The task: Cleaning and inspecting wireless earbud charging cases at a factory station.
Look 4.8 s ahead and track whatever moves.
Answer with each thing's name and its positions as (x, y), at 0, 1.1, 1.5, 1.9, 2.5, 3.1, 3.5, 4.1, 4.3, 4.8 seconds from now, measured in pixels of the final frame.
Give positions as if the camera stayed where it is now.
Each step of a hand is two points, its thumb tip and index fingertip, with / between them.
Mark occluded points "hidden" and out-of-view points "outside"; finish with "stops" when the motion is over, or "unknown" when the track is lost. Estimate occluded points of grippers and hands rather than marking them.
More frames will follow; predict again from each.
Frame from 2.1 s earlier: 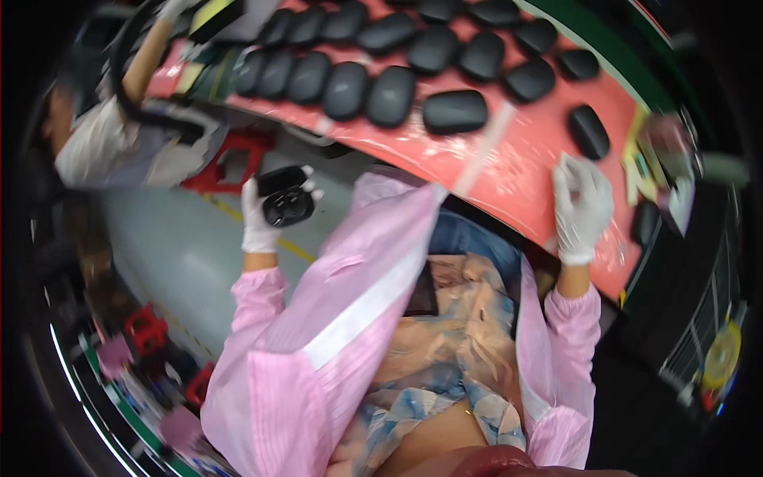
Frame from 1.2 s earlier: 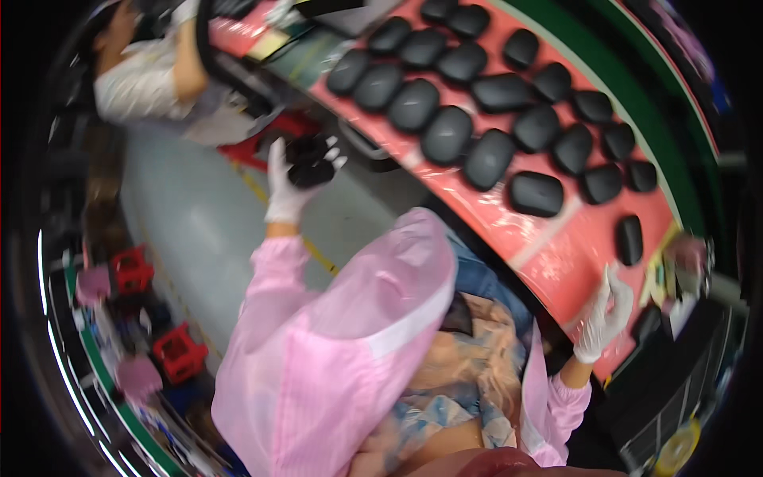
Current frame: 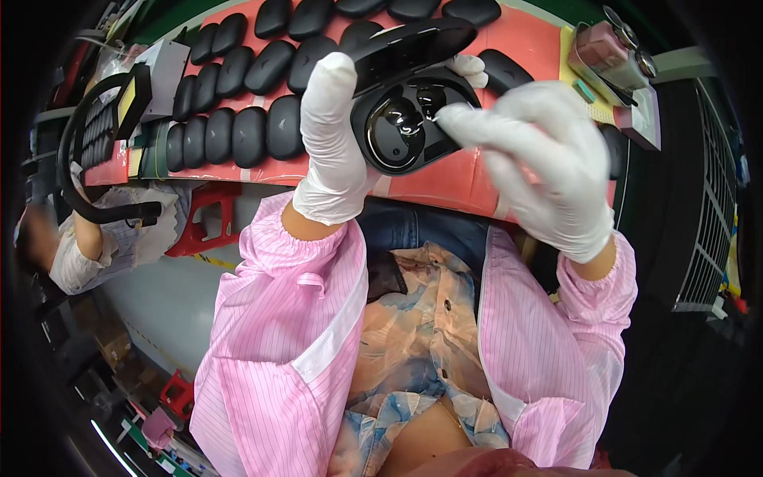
black earbud charging case: (411, 105) (445, 147) (451, 141) (452, 147) (457, 145) (468, 148) (485, 154) (478, 157) (475, 139) (483, 179)
small white cleaning cloth: (446, 118) (457, 142) (494, 115) (497, 116) (477, 168) (476, 152) (506, 185) (511, 174) (549, 179) (481, 125)
left hand: (307, 46)/(448, 35) (401, 79)/(476, 82) (417, 85)/(468, 84) (418, 78)/(483, 92) (422, 91)/(500, 94) (438, 83)/(496, 101) (445, 77)/(522, 113) (421, 79)/(512, 113) (420, 52)/(504, 88) (450, 86)/(511, 125)
right hand: (512, 143)/(476, 118) (496, 157)/(466, 144) (513, 139)/(503, 126) (518, 133)/(498, 116) (505, 175)/(491, 167) (516, 167)/(494, 158) (529, 190)/(513, 181) (539, 186)/(520, 177) (556, 190)/(550, 179) (515, 141)/(498, 131)

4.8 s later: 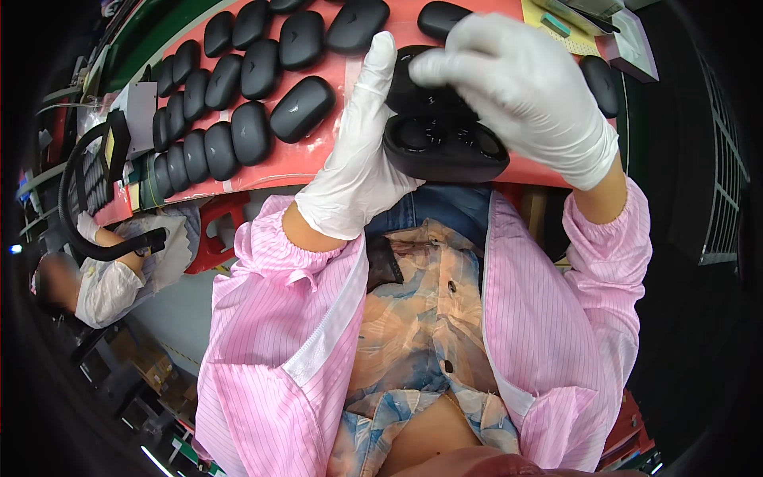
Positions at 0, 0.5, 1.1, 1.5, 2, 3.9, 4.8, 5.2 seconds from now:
black earbud charging case: (441, 129) (447, 117) (459, 121) (443, 109) (456, 90) (460, 111) (416, 113) (410, 89)
small white cleaning cloth: (422, 69) (459, 63) (525, 100) (509, 98) (572, 55) (500, 87) (419, 93) (436, 123)
left hand: (368, 36)/(462, 62) (391, 37)/(480, 74) (398, 50)/(481, 90) (376, 48)/(467, 75) (421, 56)/(464, 64) (470, 111)/(411, 17) (361, 55)/(431, 67) (368, 43)/(424, 42)
right hand: (471, 78)/(442, 70) (512, 81)/(484, 61) (527, 114)/(522, 98) (516, 112)/(513, 99) (567, 79)/(568, 57) (510, 117)/(502, 90) (457, 111)/(418, 94) (459, 132)/(423, 124)

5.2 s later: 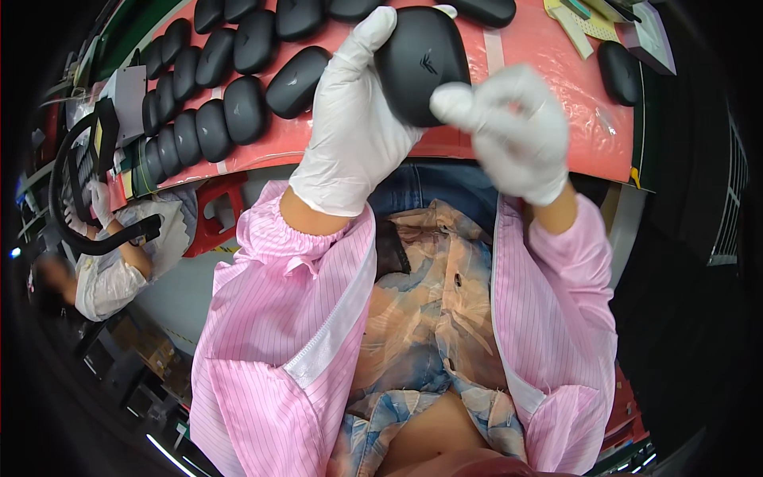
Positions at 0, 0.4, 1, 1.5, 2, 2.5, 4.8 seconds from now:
black earbud charging case: (422, 64) (421, 86) (389, 83) (492, 85) (580, 81) hidden hidden
black earbud charging case: (620, 73) (620, 73) (620, 73) (620, 73) (597, 58) hidden hidden
black earbud charging case: (297, 82) (297, 82) (297, 82) (297, 82) (302, 86) (316, 79) (430, 122)
small white cleaning cloth: (449, 103) (524, 50) (542, 91) (529, 84) stops
left hand: (375, 13)/(437, 14) (377, 17)/(450, 39) (477, 64)/(519, 28) (449, 38)/(467, 24) (314, 105)/(286, 52) (308, 70)/(330, 45) (400, 81)/(447, 82)
right hand: (473, 113)/(436, 103) (525, 72)/(515, 48) (545, 113)/(540, 83) (489, 131)/(516, 70) (585, 90)/(598, 76) unknown

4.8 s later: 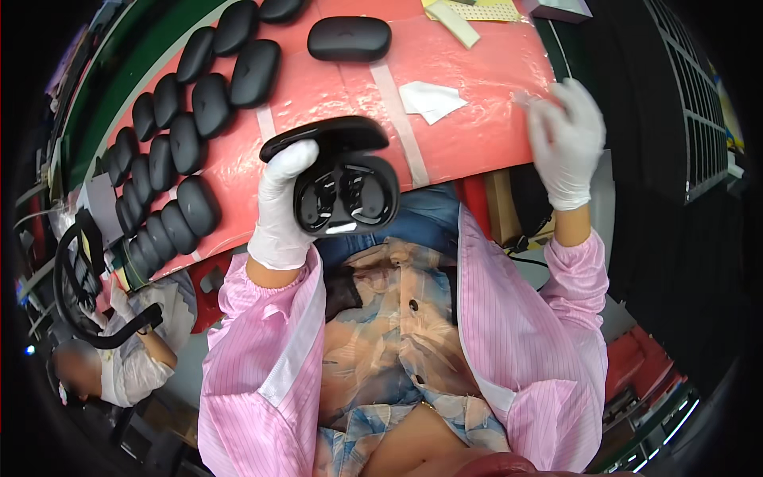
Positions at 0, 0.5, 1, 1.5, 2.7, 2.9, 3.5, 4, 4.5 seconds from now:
black earbud charging case: (340, 179) (301, 215) (230, 277) (190, 279) (176, 182) (204, 172) (240, 182) (221, 187) (268, 161)
small white cleaning cloth: (430, 101) (429, 96) (428, 87) (418, 92) outside (262, 155) (280, 132) (296, 101) (269, 190)
left hand: (299, 155)/(352, 131) (192, 250)/(335, 141) (203, 292)/(227, 256) (171, 295)/(179, 278) (103, 219)/(203, 79) (103, 204)/(227, 86) (163, 182)/(255, 89) (157, 247)/(174, 109) (189, 132)/(284, 87)
right hand: (547, 108)/(544, 99) (433, 97)/(441, 81) (436, 94)/(431, 80) (433, 95)/(423, 78) outside (327, 129)/(266, 145) (336, 109)/(294, 119) (347, 122)/(304, 120) (314, 162)/(274, 168)

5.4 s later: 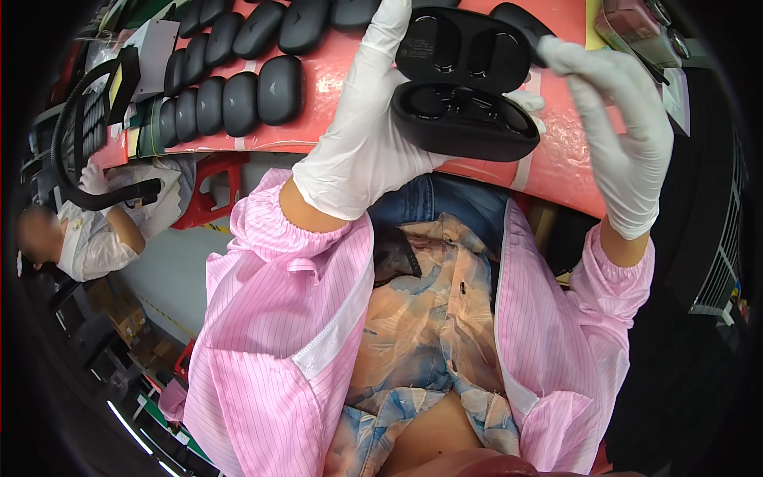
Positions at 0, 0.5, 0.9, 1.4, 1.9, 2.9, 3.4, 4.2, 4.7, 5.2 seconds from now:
black earbud charging case: (463, 89) (520, 122) (509, 119) (508, 131) (522, 127) (512, 118) (507, 125) (483, 126) (473, 136) (459, 94)
small white cleaning cloth: (551, 50) (629, 92) (578, 116) (566, 130) (573, 139) (604, 145) (530, 194) (589, 89) (551, 94) (528, 138)
left hand: outside/(513, 57) (501, 22)/(561, 97) (480, 37)/(552, 89) (504, 90)/(536, 109) (542, 159)/(547, 69) (530, 145)/(537, 69) (492, 61)/(536, 97) (472, 43)/(571, 100) (479, 50)/(572, 102) (423, 21)/(517, 39)
right hand: (563, 86)/(548, 61) (624, 112)/(626, 93) (589, 138)/(585, 119) (565, 157)/(563, 135) (590, 139)/(576, 111) (598, 163)/(599, 135) (554, 197)/(538, 184) (599, 121)/(589, 94) (565, 140)/(552, 122) (532, 166)/(546, 135)

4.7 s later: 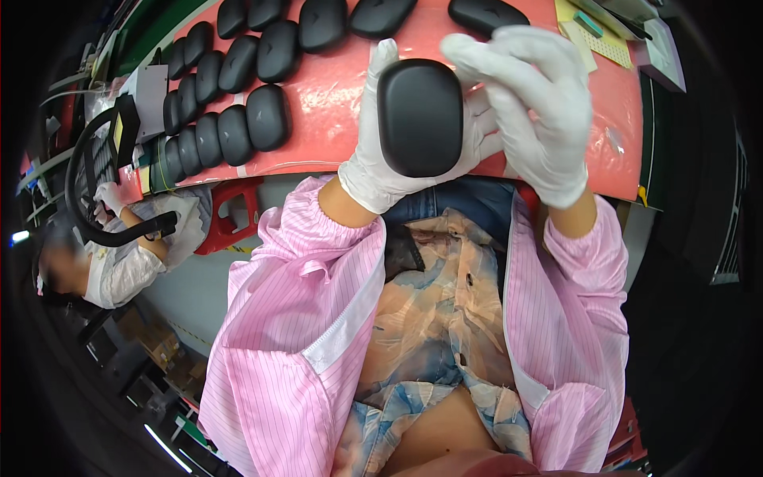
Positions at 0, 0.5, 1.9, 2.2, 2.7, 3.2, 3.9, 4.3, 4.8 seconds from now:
black earbud charging case: (420, 117) (372, 80) (633, 100) stops
black earbud charging case: (488, 16) (488, 16) (493, 94) (509, 94) (509, 95) (452, 135) (259, 179) (213, 189) (227, 200)
small white cleaning cloth: (458, 50) (474, 106) hidden hidden hidden hidden (495, 105) (495, 103) (492, 92)
left hand: (379, 35)/(509, 57) (314, 30)/(417, 12) (504, 140)/(496, 67) (502, 155)/(496, 78) (510, 154)/(502, 88) (417, 71)/(495, 91) (220, 195)/(244, 171) (187, 209)/(195, 188) (173, 231)/(209, 168)
right hand: (495, 94)/(462, 77) (488, 134)/(488, 98) (532, 134)/(529, 70) (553, 111)/(548, 62) (542, 131)/(547, 127) (623, 155)/(623, 143) (502, 115)/(491, 98) (502, 112)/(486, 94) (495, 109)/(484, 91)

